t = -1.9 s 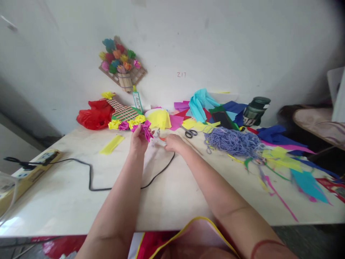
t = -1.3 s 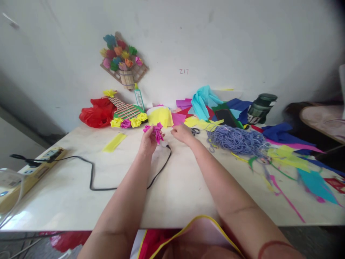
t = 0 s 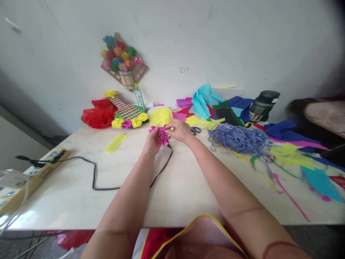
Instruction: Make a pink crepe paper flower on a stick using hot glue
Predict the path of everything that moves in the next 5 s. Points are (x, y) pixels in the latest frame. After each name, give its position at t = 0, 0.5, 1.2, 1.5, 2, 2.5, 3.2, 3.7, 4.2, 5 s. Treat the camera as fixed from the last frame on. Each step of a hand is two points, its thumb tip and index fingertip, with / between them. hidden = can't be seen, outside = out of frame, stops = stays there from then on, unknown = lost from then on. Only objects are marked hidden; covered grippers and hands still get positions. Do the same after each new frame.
left hand: (158, 126)/(162, 129) (159, 129)/(161, 129) (160, 129)/(162, 129) (160, 130)/(162, 129) (161, 132)/(163, 130) (160, 132)/(164, 131) (160, 132)/(163, 131) (161, 132)/(163, 131) (160, 130)/(162, 130) (160, 130)/(162, 130)
right hand: (165, 130)/(164, 129) (166, 131)/(164, 129) (167, 131)/(165, 130) (166, 132)/(165, 130) (167, 131)/(165, 131) (168, 129)/(166, 129) (167, 132)/(167, 131) (168, 131)/(167, 131) (167, 132)/(166, 132) (190, 129)/(188, 129)

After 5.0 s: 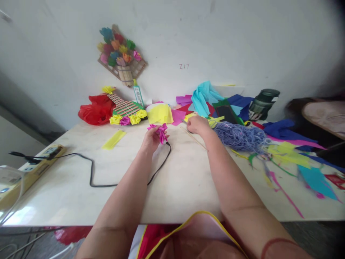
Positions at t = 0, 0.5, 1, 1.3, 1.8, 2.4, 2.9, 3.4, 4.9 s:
thin wooden stick: (196, 140) (189, 133) (179, 125) (178, 126) (178, 127) (175, 128) (173, 128) (173, 129) (192, 130)
left hand: (159, 127)/(161, 127) (157, 127)/(160, 127) (152, 126)/(155, 127) (152, 126)/(155, 126) (154, 126)/(156, 127) (156, 127)/(159, 127) (159, 127)/(159, 127) (158, 127)/(159, 128) (159, 131)/(162, 129)
right hand: (189, 127)/(187, 126) (190, 138)/(188, 136) (180, 126)/(185, 131) (180, 127)/(183, 131) (179, 128)/(182, 131) (171, 130)/(167, 125) (163, 129)/(164, 128) (164, 128)/(164, 127) (164, 130)/(167, 132)

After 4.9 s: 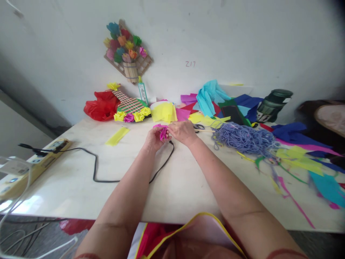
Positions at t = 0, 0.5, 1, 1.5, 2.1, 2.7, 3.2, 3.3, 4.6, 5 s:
thin wooden stick: (196, 129) (196, 130) (173, 128) (173, 129) (175, 128) (175, 128) (176, 128) (175, 128) (178, 120) (177, 123)
left hand: (163, 129)/(166, 127) (162, 127)/(166, 127) (161, 126)/(164, 126) (162, 126)/(165, 127) (162, 125)/(166, 128) (163, 125)/(167, 128) (163, 125)/(167, 127) (160, 123)/(167, 127) (163, 129)/(167, 124) (165, 131)/(172, 125)
right hand: (168, 129)/(170, 130) (168, 129)/(170, 131) (169, 127)/(172, 128) (169, 128)/(173, 130) (172, 127)/(174, 129) (172, 127)/(173, 130) (171, 128)/(173, 129) (171, 127)/(173, 129) (176, 120)/(180, 127) (175, 130)/(175, 130)

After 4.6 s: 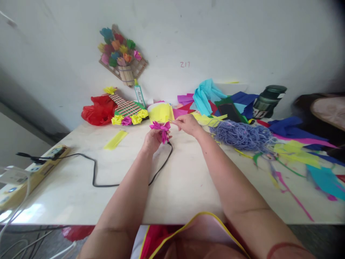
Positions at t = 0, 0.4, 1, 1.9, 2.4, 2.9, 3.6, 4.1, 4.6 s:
pink crepe paper flower: (163, 130) (165, 133) (167, 136) (163, 125) (161, 123) (146, 118) (153, 117) (165, 125) (170, 128)
white hot glue gun: hidden hidden hidden (162, 140) (162, 140) (159, 137) (155, 137) (146, 134) (146, 134)
thin wooden stick: (175, 121) (174, 124) (174, 124) (181, 116) (180, 117) (169, 134) (173, 125) (176, 117) (180, 120)
left hand: (161, 130)/(164, 126) (162, 133)/(169, 126) (163, 127)/(167, 129) (158, 124)/(156, 125) (154, 123)/(152, 125) (140, 119)/(139, 122) (146, 118)/(143, 122) (158, 125)/(156, 127) (164, 130)/(162, 131)
right hand: (173, 121)/(177, 128) (172, 131)/(172, 131) (173, 131)/(176, 133) (178, 120)/(179, 123) (178, 121)/(178, 125) (166, 143)/(169, 139) (153, 140)/(154, 138) (174, 119)/(174, 127) (177, 129)/(177, 127)

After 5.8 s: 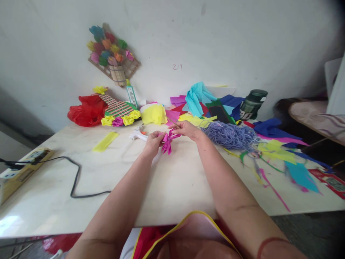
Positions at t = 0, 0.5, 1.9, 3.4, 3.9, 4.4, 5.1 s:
thin wooden stick: (174, 123) (173, 121) (164, 123) stops
left hand: (168, 132)/(164, 136) (168, 133)/(165, 128) (165, 136)/(166, 135) (163, 133)/(163, 134) (162, 133)/(162, 134) (162, 133)/(162, 134) (162, 132)/(164, 131)

